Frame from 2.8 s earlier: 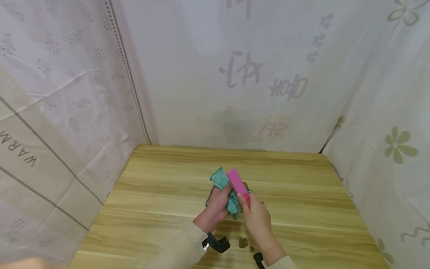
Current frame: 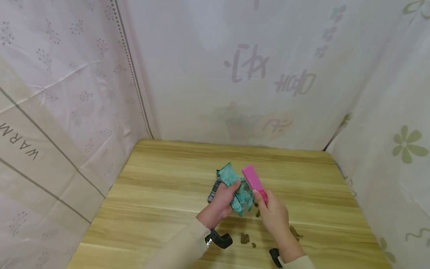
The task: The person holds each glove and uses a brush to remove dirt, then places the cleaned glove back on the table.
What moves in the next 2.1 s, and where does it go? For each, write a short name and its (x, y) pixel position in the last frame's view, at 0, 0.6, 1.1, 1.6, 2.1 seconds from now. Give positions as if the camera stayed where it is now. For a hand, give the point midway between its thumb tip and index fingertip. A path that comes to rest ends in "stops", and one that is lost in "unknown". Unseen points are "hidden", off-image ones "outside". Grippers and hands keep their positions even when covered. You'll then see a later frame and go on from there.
teal knit glove: hidden (217, 192) (201, 191) stops
pink brush: hidden (263, 187) (274, 191) stops

